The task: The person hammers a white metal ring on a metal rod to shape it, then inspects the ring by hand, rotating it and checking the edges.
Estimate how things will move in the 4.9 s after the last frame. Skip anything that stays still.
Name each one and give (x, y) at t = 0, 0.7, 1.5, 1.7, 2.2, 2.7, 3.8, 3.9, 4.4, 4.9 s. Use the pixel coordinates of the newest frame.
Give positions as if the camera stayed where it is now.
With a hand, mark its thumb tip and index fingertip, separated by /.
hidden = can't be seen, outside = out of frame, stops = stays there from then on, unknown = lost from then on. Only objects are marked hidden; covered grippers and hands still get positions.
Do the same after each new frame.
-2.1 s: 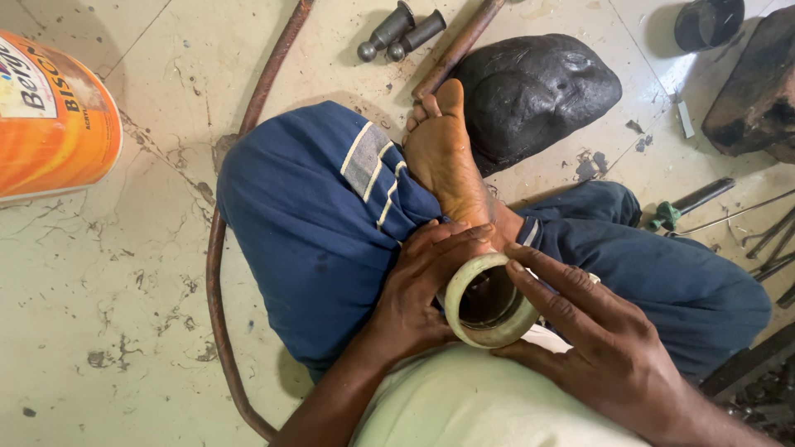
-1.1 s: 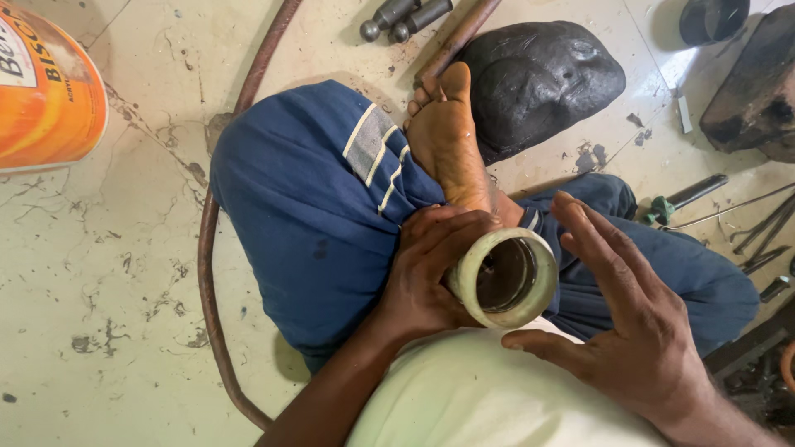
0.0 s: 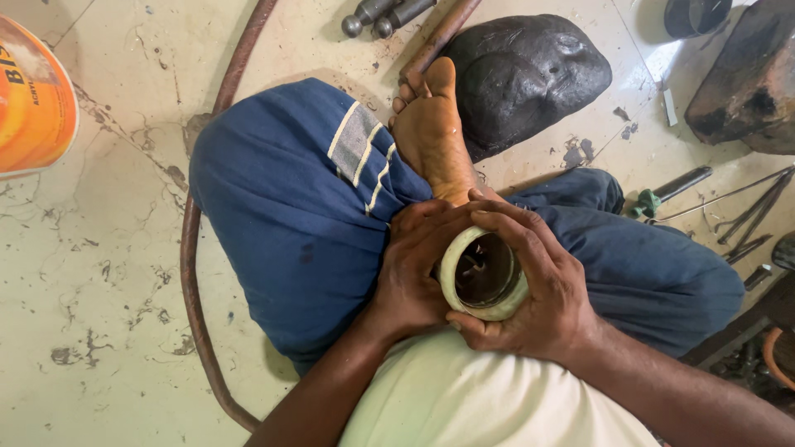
white metal ring: (484, 273) (474, 279) (498, 282) (499, 278) (508, 274) (517, 267) (505, 264) (493, 278) (462, 295) (472, 296)
tapered white metal vessel body: (476, 274) (466, 280) (484, 283) (483, 280) (482, 275) (488, 272) (484, 268) (480, 279) (452, 294) (454, 299)
left hand: (487, 284)/(476, 212) (480, 291)/(471, 221) (495, 304)/(488, 228) (497, 298)/(486, 226) (498, 279)/(492, 223) (513, 280)/(503, 214) (491, 304)/(494, 215) (488, 310)/(492, 226) (452, 318)/(462, 240) (460, 322)/(463, 239)
right hand: (448, 312)/(482, 213) (441, 331)/(476, 218) (493, 338)/(534, 222) (475, 356)/(549, 206) (473, 313)/(509, 208) (484, 304)/(516, 194) (503, 313)/(537, 211) (493, 326)/(528, 223) (468, 347)/(491, 243) (451, 352)/(457, 246)

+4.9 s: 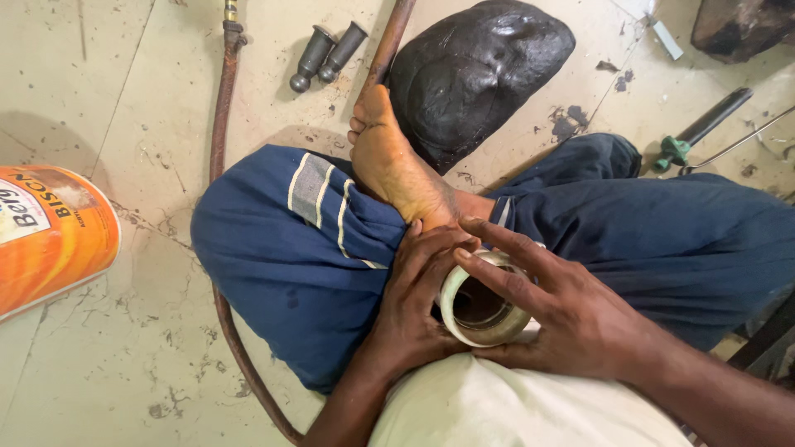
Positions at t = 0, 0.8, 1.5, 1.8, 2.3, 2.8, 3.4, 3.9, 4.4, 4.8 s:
white metal ring: (487, 299) (489, 306) (485, 311) (508, 298) (518, 269) (555, 192) (582, 190) (586, 190) (569, 208) (561, 215)
tapered white metal vessel body: (476, 304) (481, 308) (478, 311) (498, 300) (507, 273) (528, 212) (556, 197) (546, 226) (539, 233) (542, 233)
left hand: (491, 325)/(468, 242) (488, 288)/(471, 250) (486, 292)/(466, 249) (498, 279)/(485, 239) (519, 277)/(493, 217) (572, 243)/(518, 184) (579, 248)/(520, 184) (554, 276)/(508, 197) (546, 281)/(505, 209) (549, 279)/(509, 211)
right hand: (483, 360)/(454, 253) (463, 352)/(482, 238) (463, 364)/(480, 249) (481, 345)/(502, 238) (485, 324)/(510, 207) (555, 252)/(556, 126) (590, 153)/(539, 135) (621, 170)/(563, 129) (593, 205)/(546, 152) (571, 219)/(532, 163)

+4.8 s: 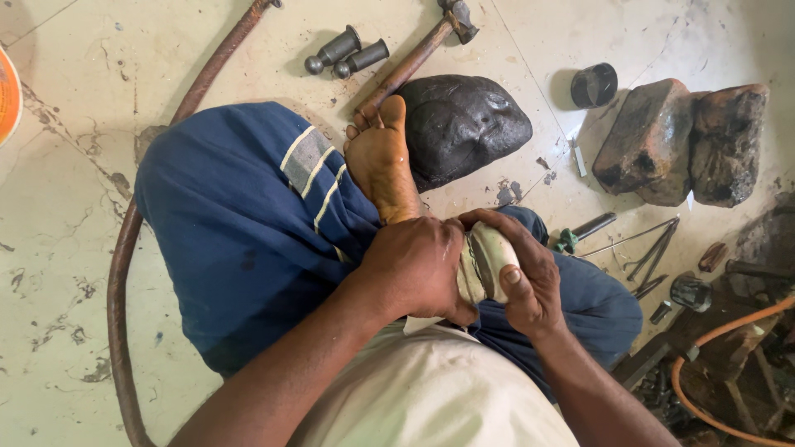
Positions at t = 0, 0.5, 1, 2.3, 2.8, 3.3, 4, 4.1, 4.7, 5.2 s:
white metal ring: (494, 261) (491, 261) (487, 261) (485, 284) (477, 273) (491, 275) (489, 274) (484, 271) (414, 221) (394, 235)
tapered white metal vessel body: (468, 274) (473, 275) (469, 281) (471, 307) (449, 285) (471, 292) (472, 298) (464, 292) (407, 281) (389, 300)
left hand: (465, 314)/(445, 250) (469, 308)/(452, 244) (468, 303)/(453, 252) (469, 321)/(459, 278) (477, 320)/(444, 225) (468, 316)/(456, 253) (473, 325)/(457, 252) (476, 325)/(459, 238) (439, 294)/(420, 221) (397, 298)/(410, 247)
right hand: (505, 264)/(480, 215) (499, 267)/(483, 216) (494, 272)/(486, 214) (487, 301)/(478, 238) (485, 292)/(478, 225) (500, 286)/(491, 219) (496, 286)/(488, 220) (498, 281)/(479, 213) (457, 243)/(435, 195) (440, 229)/(397, 197)

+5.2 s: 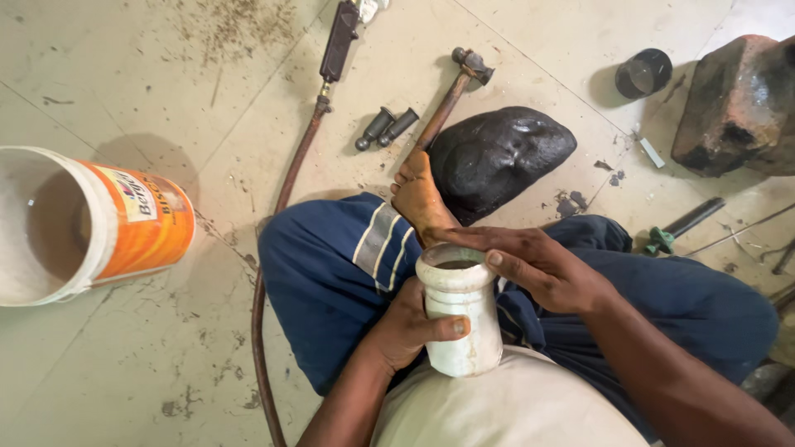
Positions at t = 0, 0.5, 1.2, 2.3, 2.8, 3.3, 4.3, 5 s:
white metal ring: (456, 267) (489, 298) (510, 330) (445, 224) (451, 204) (461, 199) (585, 198) (548, 244)
tapered white metal vessel body: (462, 328) (469, 346) (481, 347) (456, 275) (467, 256) (477, 257) (566, 257) (541, 313)
left hand: (465, 325)/(477, 275) (471, 370)/(488, 283) (513, 408)/(506, 291) (435, 246)/(459, 244) (451, 249)/(451, 230) (483, 269)/(441, 220) (518, 306)/(517, 265) (538, 322)/(527, 220)
right hand: (489, 254)/(448, 233) (541, 312)/(505, 277) (589, 290)/(562, 253) (509, 278)/(488, 259) (513, 256)/(489, 247) (528, 244)/(489, 233) (631, 230)/(546, 200) (567, 266)/(508, 231)

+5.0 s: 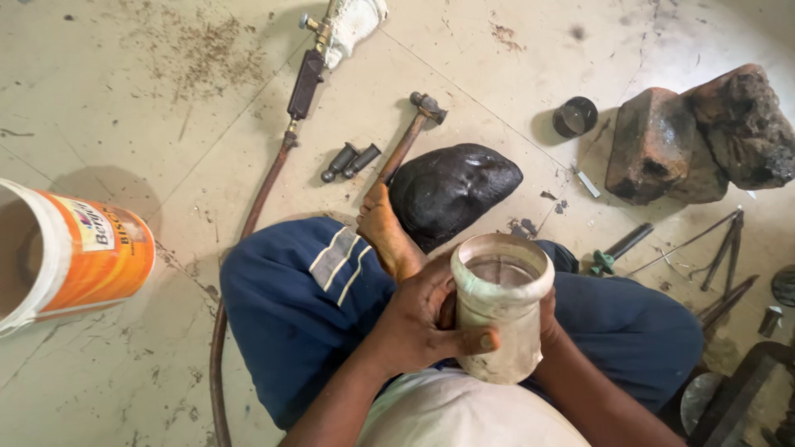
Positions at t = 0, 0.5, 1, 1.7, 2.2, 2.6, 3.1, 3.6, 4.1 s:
white metal ring: (502, 267) (477, 285) (547, 272) (493, 330) (480, 303) (488, 313) (506, 325) (523, 333) (526, 338)
tapered white metal vessel body: (499, 333) (452, 327) (449, 351) (456, 348) (443, 347) (454, 347) (476, 349) (494, 354) (505, 366)
left hand: (492, 339)/(481, 245) (474, 341)/(457, 271) (464, 390)/(458, 319) (482, 396)/(462, 301) (440, 308)/(459, 303) (473, 376)/(463, 304) (496, 388)/(471, 293) (519, 400)/(491, 297) (527, 408)/(492, 305)
right hand: (521, 288)/(467, 258) (535, 311)/(506, 230) (545, 320)/(501, 245) (504, 395)/(478, 282) (495, 341)/(451, 264) (512, 361)/(464, 272) (524, 383)/(488, 283) (528, 360)/(497, 294) (534, 362)/(501, 303)

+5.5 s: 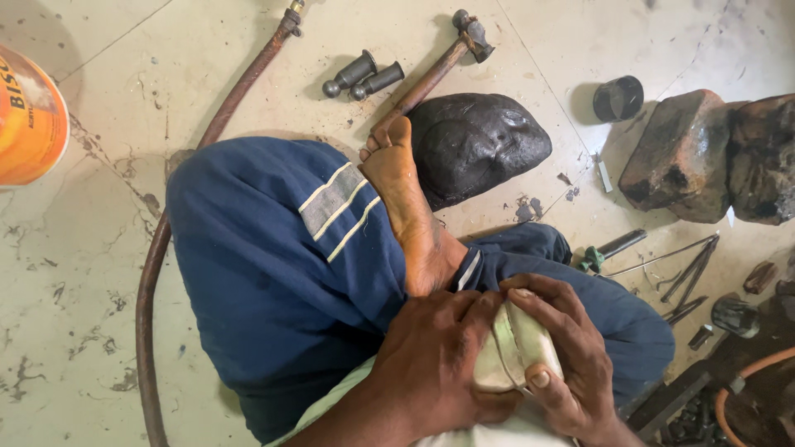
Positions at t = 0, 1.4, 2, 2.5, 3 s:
white metal ring: (533, 341) (464, 310) (446, 319) (443, 339) (441, 304)
tapered white metal vessel body: (497, 356) (428, 325) (419, 326) (405, 353) (406, 318)
left hand: (516, 399)/(498, 295) (462, 376)/(443, 270) (448, 376)/(427, 275) (448, 380)/(428, 288) (438, 360)/(437, 265)
right hand: (534, 368)/(516, 293) (502, 390)/(521, 263) (469, 371)/(493, 247) (419, 369)/(440, 269) (426, 329)/(442, 230)

